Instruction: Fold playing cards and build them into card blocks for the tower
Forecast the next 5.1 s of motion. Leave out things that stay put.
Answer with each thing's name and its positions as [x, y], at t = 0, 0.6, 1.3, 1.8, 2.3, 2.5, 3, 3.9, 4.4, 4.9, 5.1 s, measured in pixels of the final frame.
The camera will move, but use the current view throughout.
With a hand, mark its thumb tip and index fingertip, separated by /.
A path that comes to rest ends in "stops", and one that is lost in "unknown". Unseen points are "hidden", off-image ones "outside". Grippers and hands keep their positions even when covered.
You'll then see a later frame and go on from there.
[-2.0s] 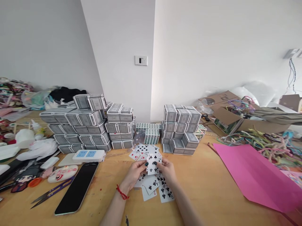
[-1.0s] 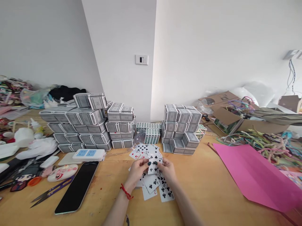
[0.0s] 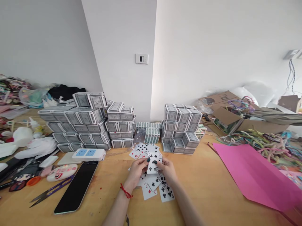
left hand: [151, 161]/[151, 161] [150, 160]/[148, 164] [147, 160]/[146, 164] [150, 162]/[148, 168] [150, 163]/[146, 169] [147, 160]/[146, 168] [147, 160]/[145, 168] [149, 162]/[145, 168] [148, 162]/[146, 169] stops
right hand: [156, 162]/[155, 161] [155, 163]/[154, 165] [153, 164]/[155, 167] [156, 160]/[156, 161] [156, 161]/[155, 160] [156, 161]/[155, 161] [154, 164]/[154, 166] [156, 162]/[154, 162] stops

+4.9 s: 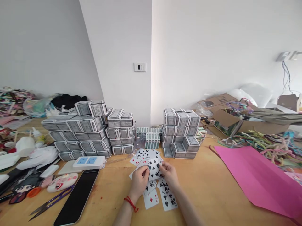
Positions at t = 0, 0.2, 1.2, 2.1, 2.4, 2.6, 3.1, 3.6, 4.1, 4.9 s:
left hand: [149, 169]/[148, 176] [149, 169]/[149, 175] [154, 173]/[158, 169] [152, 171]/[155, 169] [151, 170]/[155, 169] [150, 169]/[153, 169] [150, 169]/[153, 169] [150, 169]/[153, 171] [149, 168]/[151, 172] [151, 169]/[152, 169]

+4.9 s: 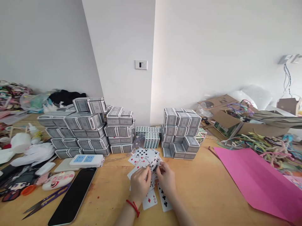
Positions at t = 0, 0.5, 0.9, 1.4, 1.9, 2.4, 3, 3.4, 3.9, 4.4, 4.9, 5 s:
right hand: [158, 167]/[156, 167] [158, 167]/[157, 167] [159, 167]/[158, 169] [159, 168]/[159, 172] [159, 167]/[159, 170] [159, 165]/[157, 165] [159, 165]/[156, 171] [159, 165]/[156, 170] [158, 167]/[159, 175] stops

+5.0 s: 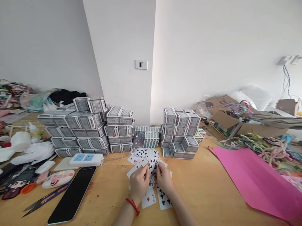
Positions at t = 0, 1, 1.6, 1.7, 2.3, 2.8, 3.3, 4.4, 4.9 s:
pair of club playing cards: [153, 168] [152, 168] [153, 171] [153, 171] [152, 167] [153, 170] [152, 173] [150, 161] [153, 160]
left hand: [148, 168]/[150, 166] [148, 168]/[150, 166] [148, 168]/[150, 166] [148, 168]/[151, 167] [147, 167]/[149, 165] [148, 168]/[150, 165] [147, 167]/[146, 176] [147, 169]/[147, 180] [150, 168]/[152, 176]
right hand: [157, 168]/[158, 172] [156, 167]/[157, 172] [157, 164]/[160, 174] [158, 164]/[160, 174] [156, 168]/[155, 170] [158, 164]/[159, 170] [154, 167]/[154, 170] [153, 168]/[152, 167] [157, 164]/[158, 167]

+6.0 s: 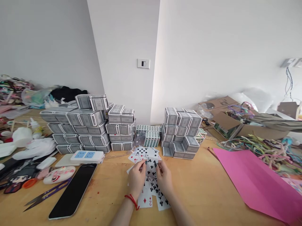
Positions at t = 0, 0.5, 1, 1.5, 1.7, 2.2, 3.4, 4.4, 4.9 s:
left hand: [144, 164]/[147, 161] [145, 164]/[146, 164] [145, 164]/[145, 163] [144, 164]/[145, 164] [145, 164]/[146, 167] [145, 164]/[146, 166] [147, 168]/[147, 173] [149, 169]/[147, 176] [150, 171]/[148, 176]
right hand: [156, 166]/[155, 167] [155, 170]/[151, 167] [154, 170]/[150, 166] [154, 170]/[150, 167] [155, 170]/[150, 166] [155, 171]/[150, 167] [157, 168]/[154, 165] [161, 165]/[159, 162] [161, 164]/[159, 162]

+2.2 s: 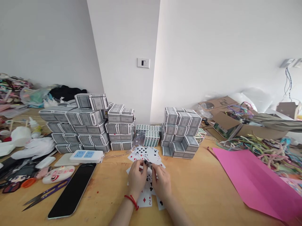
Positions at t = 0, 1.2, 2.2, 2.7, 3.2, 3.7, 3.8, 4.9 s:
pair of club playing cards: [148, 167] [152, 168] [155, 165] [155, 165] [154, 166] [152, 170] stops
left hand: [145, 163]/[146, 165] [146, 167]/[146, 173] [149, 169]/[147, 176] [149, 171]/[148, 176] [148, 163]/[149, 168] [149, 163]/[150, 165] [149, 163]/[149, 166] [147, 163]/[145, 169]
right hand: [154, 170]/[149, 166] [157, 168]/[154, 165] [161, 165]/[158, 162] [161, 164]/[159, 162] [159, 162]/[158, 162] [156, 164]/[156, 165] [156, 165]/[155, 166] [154, 166]/[154, 167]

